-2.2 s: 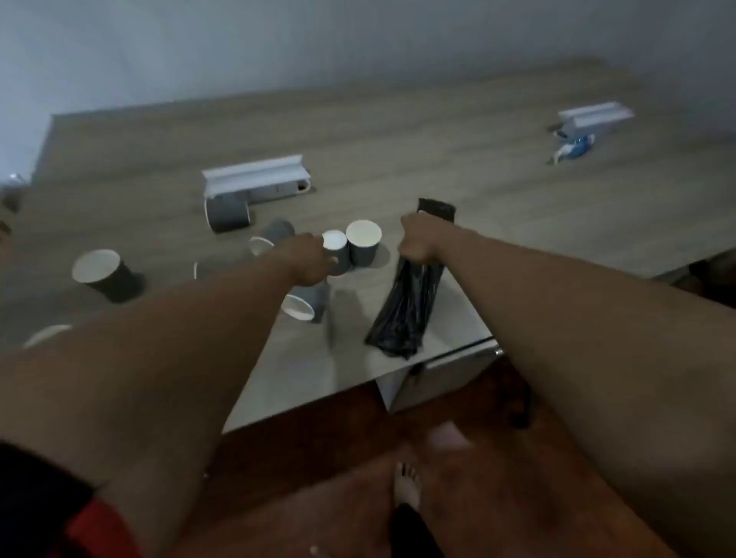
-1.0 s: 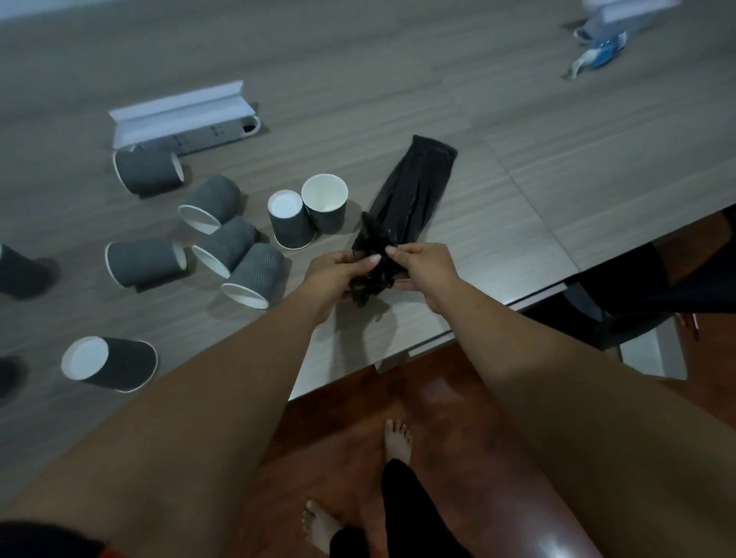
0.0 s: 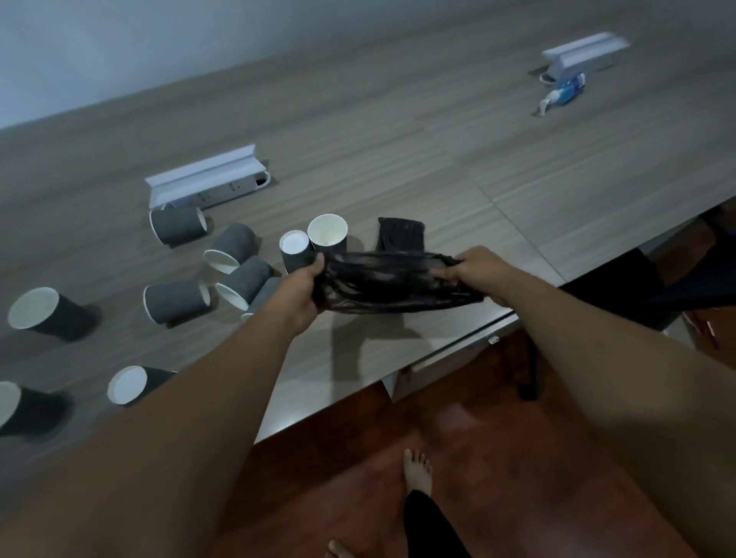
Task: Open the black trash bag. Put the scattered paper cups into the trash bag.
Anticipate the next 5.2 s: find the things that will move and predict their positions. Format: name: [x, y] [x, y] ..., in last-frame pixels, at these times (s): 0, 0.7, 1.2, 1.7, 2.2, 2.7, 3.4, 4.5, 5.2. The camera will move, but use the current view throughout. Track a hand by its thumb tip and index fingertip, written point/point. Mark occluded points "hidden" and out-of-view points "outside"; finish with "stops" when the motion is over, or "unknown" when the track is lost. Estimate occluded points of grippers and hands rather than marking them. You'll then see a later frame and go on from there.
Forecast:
black trash bag: [393, 280] [408, 285] [404, 291] [354, 296] [234, 330] [19, 458] [36, 510] [23, 510] [4, 496]
gray paper cup: [138, 384] [138, 384] [138, 384] [138, 384] [138, 384] [138, 384] [138, 384] [86, 457] [109, 432]
left hand: [329, 259]/[341, 263] [322, 268]/[340, 270] [338, 329]/[335, 326] [266, 279]/[280, 275] [89, 292]/[112, 303] outside outside outside outside
right hand: [429, 274]/[442, 280] [508, 237]/[478, 239] [504, 232]/[474, 246] [450, 280]/[436, 279] [367, 281]/[329, 291] [177, 361]/[149, 381] [90, 493]/[105, 460] [58, 443]/[84, 441] [24, 404]/outside

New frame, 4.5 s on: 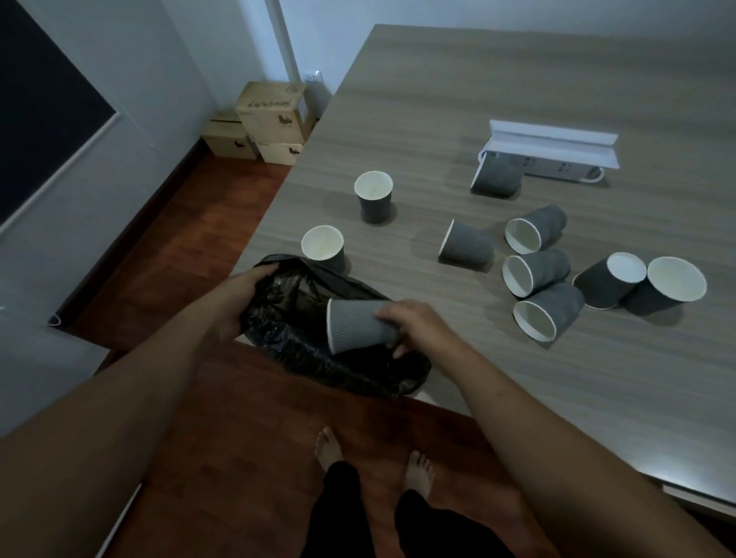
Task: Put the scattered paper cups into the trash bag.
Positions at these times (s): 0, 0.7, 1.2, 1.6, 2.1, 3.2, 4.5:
black trash bag: [322, 334] [311, 312] [311, 304] [308, 273] [322, 257] [311, 263] [377, 252]
gray paper cup: [360, 326] [357, 309] [357, 309] [357, 309] [357, 309] hidden hidden
gray paper cup: [324, 249] [324, 249] [337, 221] [305, 268] [312, 255] hidden hidden
gray paper cup: [374, 197] [374, 197] [374, 197] [374, 197] [373, 193] [330, 265] hidden
gray paper cup: [466, 244] [466, 244] [466, 244] [466, 244] [466, 244] [466, 244] [484, 191]
left hand: [280, 266]/[294, 283] [251, 274]/[265, 287] [238, 252]/[258, 262] [262, 207]/[281, 216] [268, 184]/[288, 193] [283, 191]/[298, 206] [328, 174]/[347, 188]
right hand: [374, 310]/[381, 319] [346, 257]/[326, 209] [330, 233]/[346, 194] [294, 283]/[313, 244] [369, 193]/[386, 154] [330, 256]/[341, 230] [463, 203]/[495, 195]

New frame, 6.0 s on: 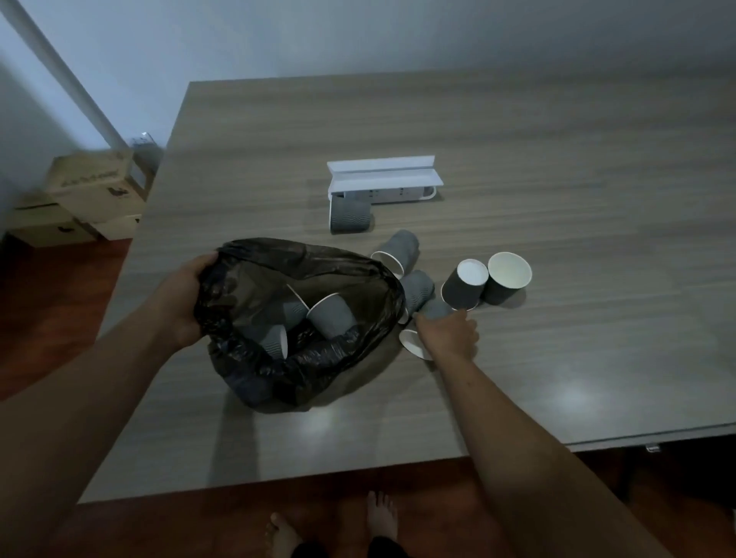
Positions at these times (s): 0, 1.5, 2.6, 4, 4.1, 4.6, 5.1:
black trash bag: [297, 322] [294, 313] [285, 307] [278, 292] [279, 295] stops
gray paper cup: [425, 329] [311, 327] hidden hidden hidden hidden hidden
gray paper cup: [416, 291] [418, 281] [240, 301] [240, 301] [240, 301] hidden hidden
gray paper cup: [396, 253] [396, 253] [382, 247] [287, 317] stops
gray paper cup: [350, 213] [350, 213] [350, 213] [337, 218] [335, 221] [260, 267] [256, 267]
left hand: [216, 255]/[240, 266] [219, 234]/[246, 243] [202, 230]/[225, 238] [190, 215]/[218, 218] [185, 213]/[211, 221] [189, 206]/[210, 213] [189, 203]/[213, 211]
right hand: [417, 313]/[452, 316] [399, 276]/[418, 286] [363, 235]/[384, 258] [345, 236]/[350, 203] [338, 240]/[349, 214] [263, 280]/[267, 248] [333, 271]/[348, 272]

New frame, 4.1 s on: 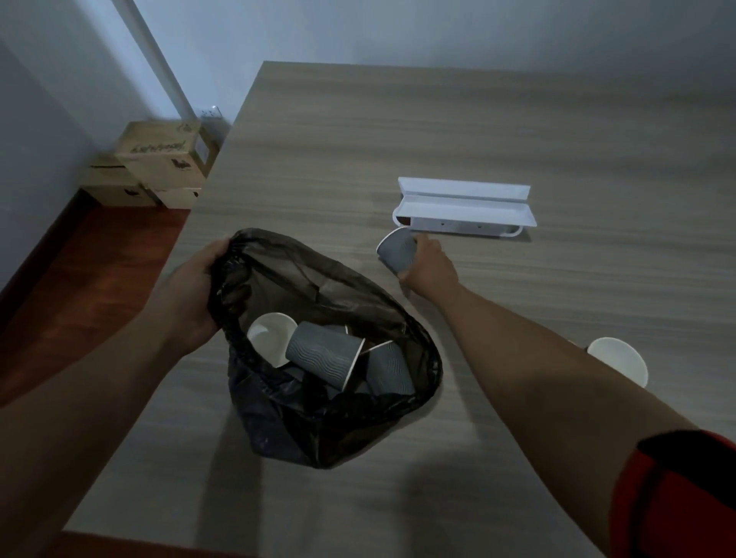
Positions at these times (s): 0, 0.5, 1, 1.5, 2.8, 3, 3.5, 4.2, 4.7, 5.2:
black trash bag: [322, 351] [317, 357] [317, 354] [412, 349] [433, 352] [430, 350] [429, 348] [437, 349] [425, 339] [355, 327]
gray paper cup: [398, 251] [305, 320] [301, 319] [301, 319] hidden hidden hidden hidden hidden hidden
gray paper cup: [553, 363] [553, 363] [553, 363] [553, 363] [450, 309] [396, 328] [401, 353] [401, 353] [401, 353] hidden
gray paper cup: [618, 361] [618, 361] [618, 361] [618, 361] [618, 361] [618, 361] [602, 364] [427, 304] [437, 317] [437, 317]
left hand: [230, 239]/[258, 253] [235, 235]/[257, 247] [234, 235]/[262, 245] [360, 225]/[371, 242] [379, 221]/[388, 238] [378, 223]/[384, 242] [377, 225]/[390, 238] [386, 210]/[399, 223] [370, 211]/[387, 220] [231, 243]/[244, 265]
right hand: [397, 276]/[415, 245] [307, 340]/[317, 293] [388, 325]/[405, 324] [516, 293]/[502, 310] [467, 303]/[472, 298] [401, 337]/[418, 310] [569, 381]/[617, 339] [445, 302]/[440, 311] [512, 328]/[518, 337] [447, 209]/[442, 245]

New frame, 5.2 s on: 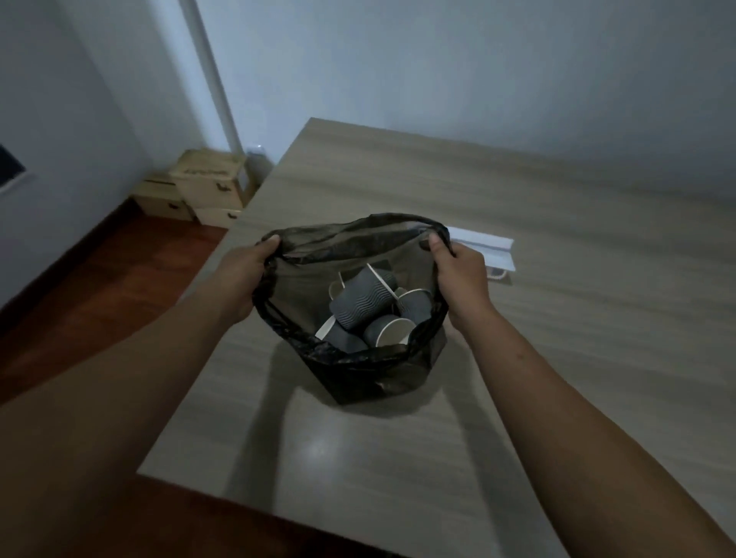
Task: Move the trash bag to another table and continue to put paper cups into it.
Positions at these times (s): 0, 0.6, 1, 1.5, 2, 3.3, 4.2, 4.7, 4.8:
black trash bag: [357, 311] outside outside hidden hidden hidden hidden hidden hidden
left hand: [278, 238]/[285, 253] outside unknown
right hand: [431, 233]/[428, 261] outside outside unknown

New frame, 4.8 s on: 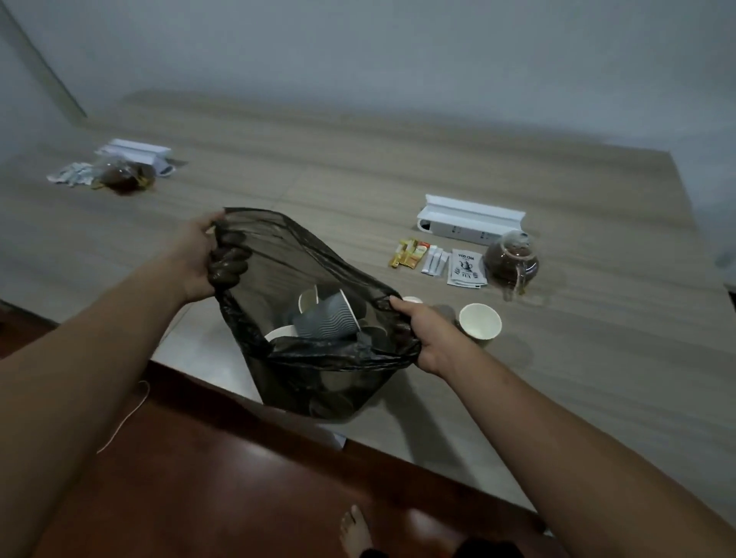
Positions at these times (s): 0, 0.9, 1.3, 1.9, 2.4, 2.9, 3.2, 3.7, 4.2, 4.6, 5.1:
black trash bag: [315, 316] [320, 318] [325, 318] [328, 316] [327, 320] [315, 322] [318, 315] [319, 317] [317, 316] [312, 314] [331, 308]
gray paper cup: [412, 303] [402, 306] [354, 250] [320, 297] [320, 297] [320, 297] [320, 297] [320, 297] hidden hidden hidden
gray paper cup: [443, 313] [443, 313] [443, 313] [443, 313] [438, 322] [348, 271] [297, 288] [288, 291] hidden hidden hidden
gray paper cup: [478, 324] [478, 324] [478, 324] [478, 324] [478, 324] [478, 324] [478, 324] [473, 322] [318, 283] [285, 300] hidden
left hand: [235, 213]/[226, 241] [276, 236]/[275, 254] [280, 228]/[283, 245] [275, 229]/[281, 244] [281, 232]/[292, 247] [280, 227]/[276, 245] [282, 224]/[284, 234] [279, 225]/[285, 234] [280, 217]/[290, 235] [275, 220]/[285, 237] [281, 210]/[290, 226]
right hand: [384, 303]/[374, 315] [409, 320]/[395, 292] [375, 247]/[379, 250] [443, 315]/[452, 300] [431, 331]/[442, 318] [348, 255]/[365, 263] [293, 265]/[315, 283] [458, 327]/[482, 300] [315, 280]/[341, 271] [400, 299]/[431, 279] [433, 281]/[430, 287]

